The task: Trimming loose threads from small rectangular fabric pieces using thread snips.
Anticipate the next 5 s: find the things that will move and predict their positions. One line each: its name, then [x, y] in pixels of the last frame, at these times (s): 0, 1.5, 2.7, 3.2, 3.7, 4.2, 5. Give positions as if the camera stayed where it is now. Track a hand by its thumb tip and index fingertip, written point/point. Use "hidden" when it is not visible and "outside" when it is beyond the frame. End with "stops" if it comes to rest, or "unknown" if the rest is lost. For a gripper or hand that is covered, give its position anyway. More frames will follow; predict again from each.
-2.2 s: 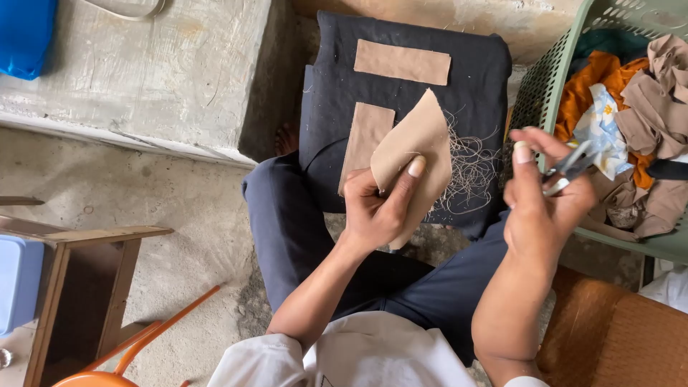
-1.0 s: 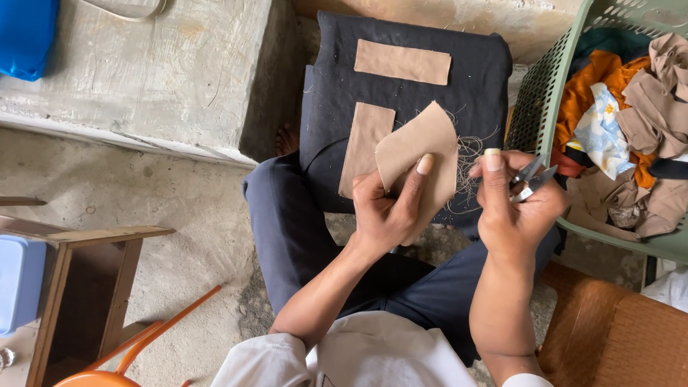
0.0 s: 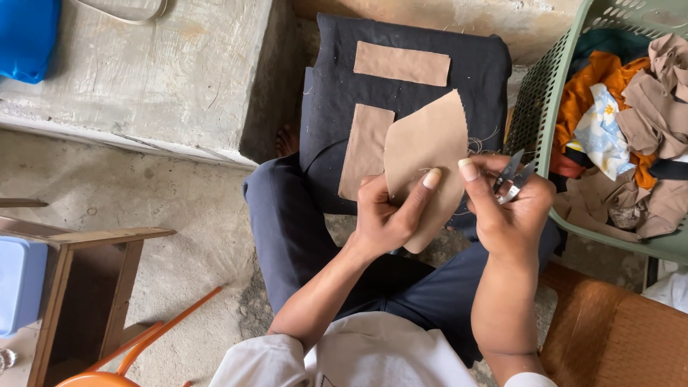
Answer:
beige rectangular fabric piece: [428, 161] [405, 148] [420, 158] [424, 160] [414, 158] [381, 144] [334, 144]
metal thread snips: [513, 180] [561, 170] [533, 172] [507, 177] [514, 179] [563, 178] [650, 193]
left hand: [435, 178]/[425, 200] [405, 158]/[375, 203] [421, 167]/[412, 201] [425, 167]/[412, 203] [416, 164]/[412, 195] [381, 152]/[375, 189] [323, 140]/[315, 125]
right hand: [466, 165]/[469, 158] [521, 146]/[513, 157] [484, 148]/[478, 152] [461, 156]/[463, 162] [471, 153]/[466, 161] [536, 155]/[523, 167] [642, 161]/[613, 171]

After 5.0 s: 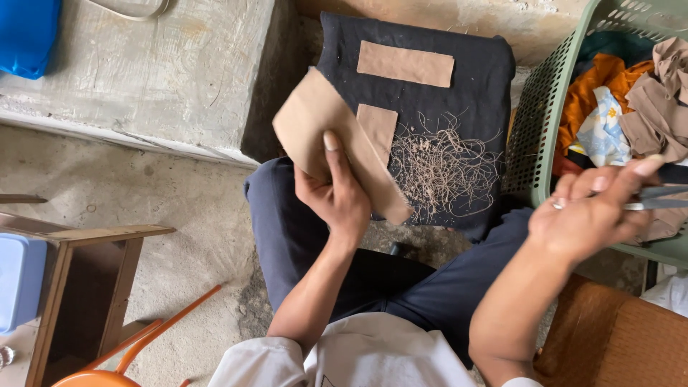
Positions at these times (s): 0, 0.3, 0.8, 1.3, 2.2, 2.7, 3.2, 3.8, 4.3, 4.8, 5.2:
beige rectangular fabric piece: [339, 145] [377, 145] [406, 150] [393, 150] [434, 185] [433, 180] stops
metal thread snips: [656, 199] [543, 162] [473, 203] [500, 213] [534, 212] [540, 205] [539, 201] [542, 201] [534, 209] [534, 207] [541, 206]
left hand: [327, 142]/[319, 126] [373, 142]/[379, 142] [409, 157]/[409, 158] [388, 146]/[389, 146] [460, 223]/[464, 189] [464, 203]/[462, 202] [454, 206]/[460, 202] [452, 207]/[459, 208] [455, 207]/[448, 220] [458, 205]/[445, 219] [458, 206]/[458, 210]
right hand: [648, 166]/[619, 176] [508, 149]/[523, 129] [429, 211]/[437, 200] [448, 218]/[458, 205] [468, 195]/[487, 185] [479, 194]/[495, 183] [493, 188]/[500, 170] [500, 180]/[502, 166] [476, 197]/[500, 166] [477, 197]/[498, 171] [492, 192]/[504, 169]

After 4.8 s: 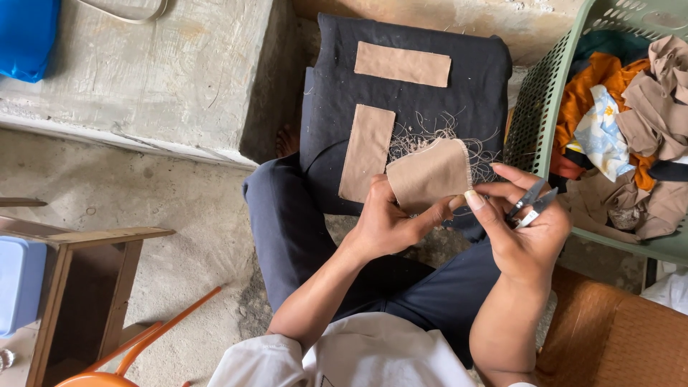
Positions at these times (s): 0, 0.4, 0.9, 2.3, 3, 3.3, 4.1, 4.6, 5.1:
beige rectangular fabric piece: [431, 175] [431, 175] [424, 169] [432, 204] [426, 190] [425, 189] [415, 186] stops
metal thread snips: [530, 204] [537, 203] [515, 214] [525, 201] [516, 196] [513, 195] [496, 184] [514, 185] [528, 184]
left hand: [455, 202]/[442, 216] [454, 203]/[455, 207] [423, 178]/[422, 177] [457, 180]/[459, 170] [438, 171]/[434, 169] [436, 170]/[427, 184] [426, 165]/[417, 186] [434, 167]/[428, 168] [430, 163]/[425, 166]
right hand: [474, 195]/[495, 168] [488, 189]/[501, 166] [453, 214]/[476, 181] [475, 176]/[476, 184] [472, 179]/[467, 175] [470, 179]/[464, 177] [463, 192]/[457, 165] [470, 171]/[464, 169] [482, 170]/[477, 172]

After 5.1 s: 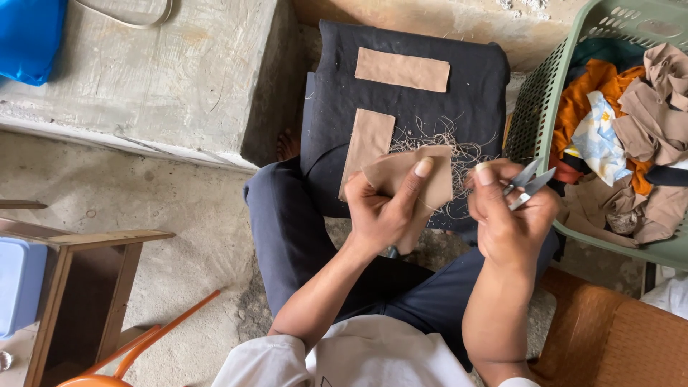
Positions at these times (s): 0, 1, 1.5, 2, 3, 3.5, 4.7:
beige rectangular fabric piece: [417, 188] [422, 169] [421, 171] [391, 158] [436, 179] [442, 201] [434, 242]
metal thread snips: [526, 186] [501, 188] [516, 185] [580, 180] [530, 169] [547, 169] [520, 168]
left hand: [429, 165]/[424, 168] [424, 155]/[417, 174] [434, 175]/[415, 202] [399, 157]/[391, 186] [438, 167]/[442, 174] [432, 221]/[470, 168] [463, 227]/[456, 232]
right hand: [480, 173]/[476, 174] [452, 174]/[457, 176] [473, 169]/[471, 173] [552, 155]/[547, 163] [494, 149]/[488, 156] [517, 164]/[508, 173] [478, 153]/[480, 163]

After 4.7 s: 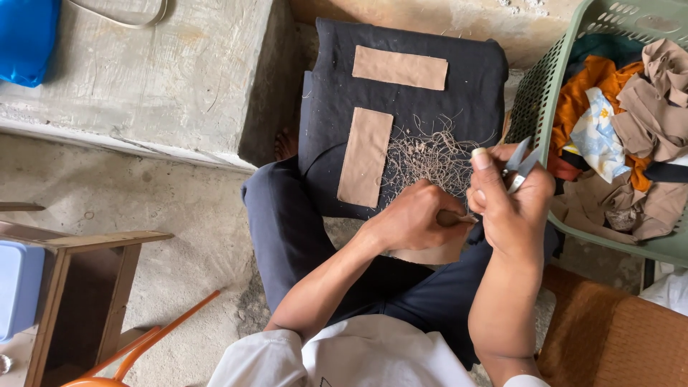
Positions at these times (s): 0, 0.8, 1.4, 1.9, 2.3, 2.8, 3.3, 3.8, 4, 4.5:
beige rectangular fabric piece: [433, 242] [416, 242] [418, 241] [431, 223] [440, 230] [449, 167] [419, 183] [427, 186] stops
metal thread snips: [519, 167] [548, 158] [558, 158] [508, 196] [522, 205] [543, 193] [515, 211] [528, 203] [529, 208] [528, 211]
left hand: [462, 227]/[455, 232] [456, 229]/[415, 220] [456, 227]/[415, 219] [457, 203]/[448, 213] [467, 204]/[473, 203] [444, 181]/[425, 169] [450, 172]/[459, 176] [475, 206]/[473, 196] [463, 207]/[459, 215] [461, 206]/[452, 221]
right hand: [477, 152]/[478, 162] [512, 140]/[512, 154] [525, 136]/[519, 148] [470, 181]/[464, 180] [480, 179]/[473, 194] [502, 168]/[492, 180] [474, 187]/[468, 190] [484, 184]/[480, 191] [484, 182]/[488, 223] [500, 176]/[497, 191]

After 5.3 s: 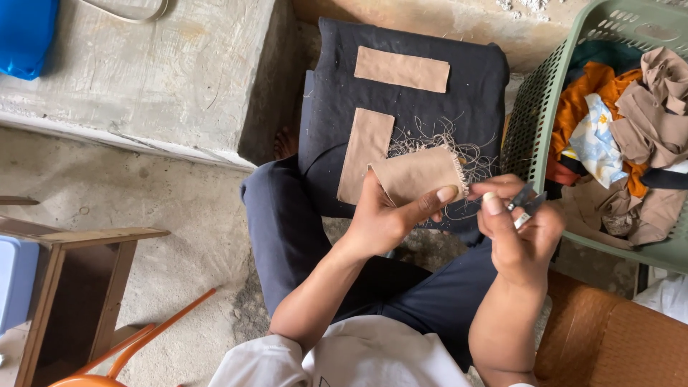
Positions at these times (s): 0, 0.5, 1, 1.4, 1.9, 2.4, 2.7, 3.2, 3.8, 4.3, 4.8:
beige rectangular fabric piece: [421, 177] [422, 181] [425, 185] [433, 185] [437, 188] [438, 188] [434, 175] [449, 205] [447, 227] [453, 230] [442, 198]
metal thread snips: [523, 206] [520, 214] [535, 225] [531, 200] [547, 207] [546, 206] [524, 232] [541, 209] [557, 227] [557, 237] [571, 212]
left hand: [451, 191]/[453, 187] [468, 188]/[469, 187] [478, 195]/[479, 186] [487, 202]/[477, 210] [483, 209]/[451, 234] [479, 215]/[475, 211] [459, 194]/[463, 199] [430, 204]/[413, 174] [462, 207]/[469, 200] [475, 204]/[472, 211] [478, 193]/[488, 179]
right hand: [490, 197]/[479, 189] [475, 187]/[480, 195] [495, 189]/[482, 205] [499, 193]/[473, 190] [505, 181]/[495, 211] [513, 177]/[498, 205] [472, 211]/[479, 193] [484, 197]/[484, 193] [500, 202]/[509, 187] [504, 219]/[508, 214] [493, 190]/[499, 200]

